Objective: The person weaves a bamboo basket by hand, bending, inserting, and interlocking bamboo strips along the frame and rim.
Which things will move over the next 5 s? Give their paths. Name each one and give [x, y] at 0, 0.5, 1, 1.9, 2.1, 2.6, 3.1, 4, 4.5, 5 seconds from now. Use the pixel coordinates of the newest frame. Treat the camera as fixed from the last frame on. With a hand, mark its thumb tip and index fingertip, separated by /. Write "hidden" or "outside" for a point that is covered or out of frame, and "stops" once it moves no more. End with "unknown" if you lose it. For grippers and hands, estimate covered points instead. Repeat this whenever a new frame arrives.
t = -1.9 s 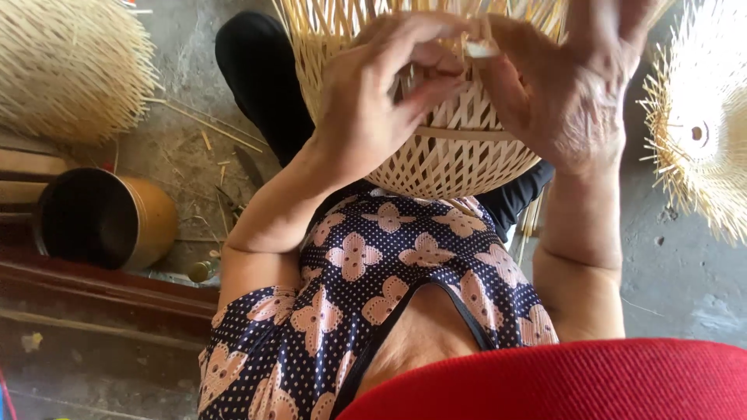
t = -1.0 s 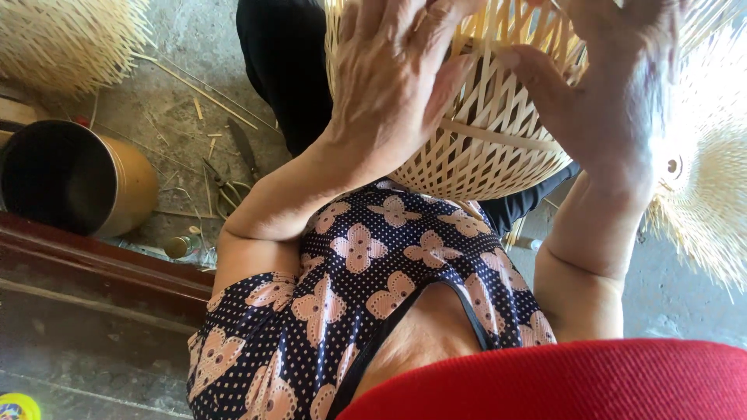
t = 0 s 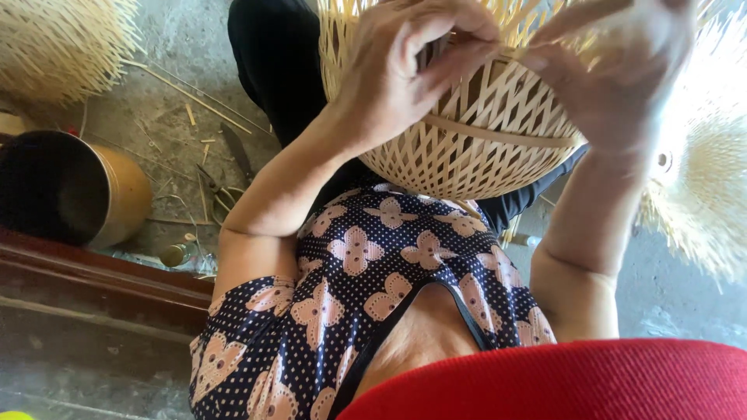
partly woven bamboo basket: [476, 84] [472, 83] [218, 200] [476, 81] [478, 82] [476, 86] [467, 78] [471, 84] [474, 83] [485, 78]
left hand: [495, 48]/[489, 33] [442, 46]/outside [166, 242]/[148, 241] [459, 45]/[464, 25] [466, 43]/outside [479, 78]/[478, 62] [479, 47]/outside [449, 37]/[442, 12] [469, 61]/[461, 39] [325, 33]/outside

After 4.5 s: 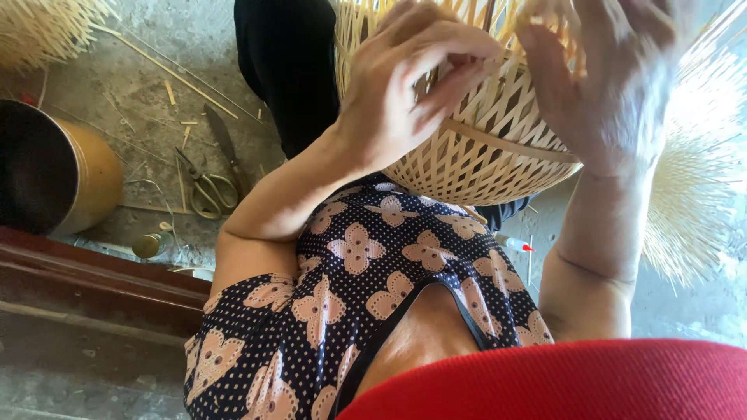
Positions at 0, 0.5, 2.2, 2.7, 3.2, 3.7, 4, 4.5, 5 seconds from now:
partly woven bamboo basket: [488, 89] [492, 84] [480, 95] [471, 90] [479, 91] [484, 98] [477, 97] stops
left hand: [487, 66]/[484, 44] [335, 24]/outside [528, 67]/[548, 12] [531, 58]/[535, 24] [471, 148]/[494, 81] [466, 90]/[480, 46] [479, 82]/[486, 51] [472, 133]/[480, 79] [455, 103]/[462, 75]
right hand: [528, 36]/outside [721, 89]/outside unknown

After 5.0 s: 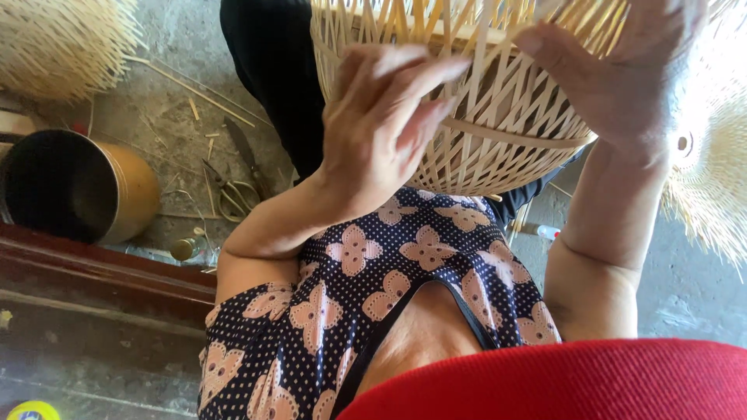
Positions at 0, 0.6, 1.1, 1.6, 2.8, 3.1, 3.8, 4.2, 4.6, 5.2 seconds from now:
partly woven bamboo basket: [469, 82] [468, 83] [468, 86] [464, 86] [467, 83] [464, 81] [511, 74] [484, 73] [475, 76] [474, 82]
left hand: [450, 92]/[448, 63] [447, 116]/[443, 80] [477, 61]/[476, 23] [445, 63]/[437, 41] [473, 88]/[463, 83] [483, 52]/[472, 19] [338, 33]/outside [363, 33]/outside [457, 34]/[454, 11] [483, 55]/outside
right hand: [528, 45]/outside [532, 55]/outside [536, 55]/outside [526, 55]/outside [508, 68]/[545, 16] [506, 47]/[528, 0] [714, 80]/[701, 51] [658, 52]/[642, 23] [517, 70]/[538, 39] [515, 76]/[523, 65]

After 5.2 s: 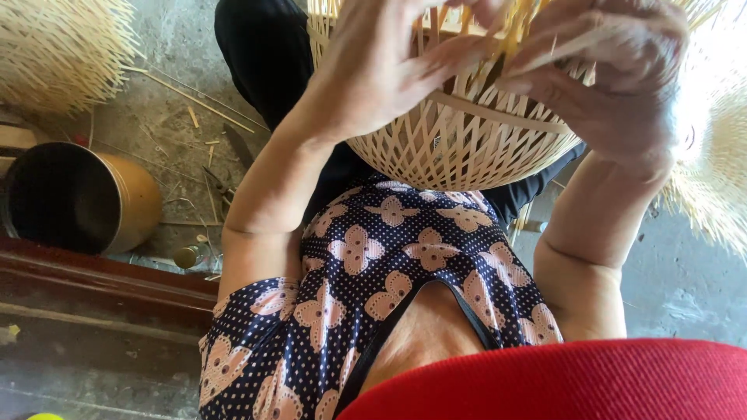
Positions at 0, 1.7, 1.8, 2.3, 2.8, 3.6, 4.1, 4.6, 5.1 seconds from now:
left hand: [472, 49]/outside [507, 56]/[506, 43] [505, 54]/[504, 32] [488, 51]/outside [499, 36]/outside [501, 57]/outside [493, 62]/[500, 13] [497, 68]/[499, 41] [486, 64]/[498, 45]
right hand: [506, 68]/[514, 57] [573, 48]/[590, 14] [561, 63]/[571, 32] [527, 63]/[537, 56] [502, 128]/[517, 132] [554, 80]/[561, 70] [556, 44]/outside [524, 37]/[540, 6] [515, 28]/outside

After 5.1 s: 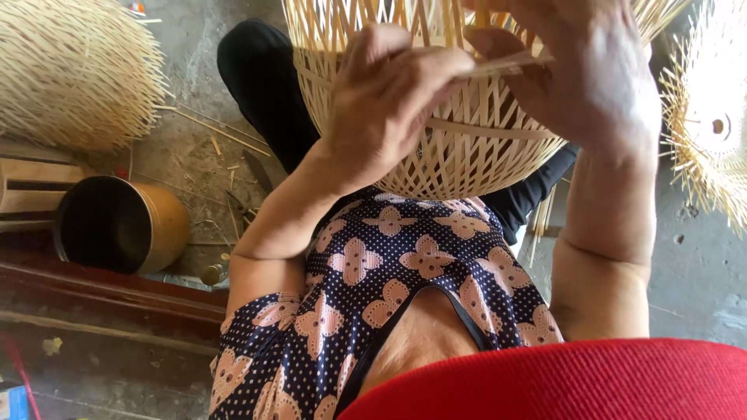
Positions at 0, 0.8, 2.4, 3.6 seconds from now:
partly woven bamboo basket: [449, 84] [449, 84] [437, 85] [465, 77]
left hand: [462, 75]/[468, 57] [458, 77]/[451, 83] [405, 91]/[395, 72] [302, 48]/[307, 21]
right hand: [488, 40]/[488, 13] [473, 30]/[473, 3] [466, 62]/[485, 23] unknown

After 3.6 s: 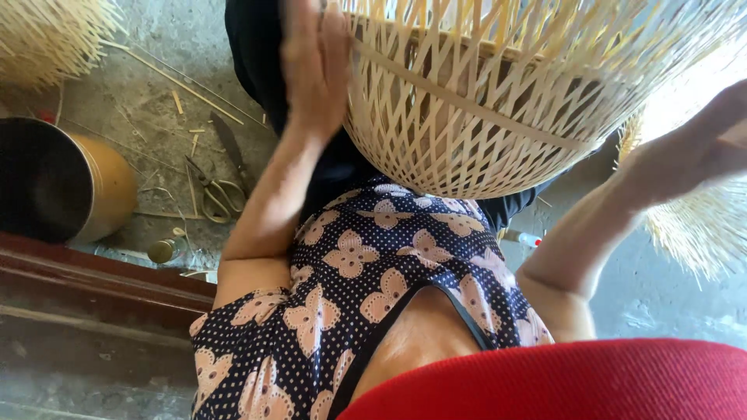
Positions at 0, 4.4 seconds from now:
left hand: [329, 11]/outside [518, 98]/[514, 95]

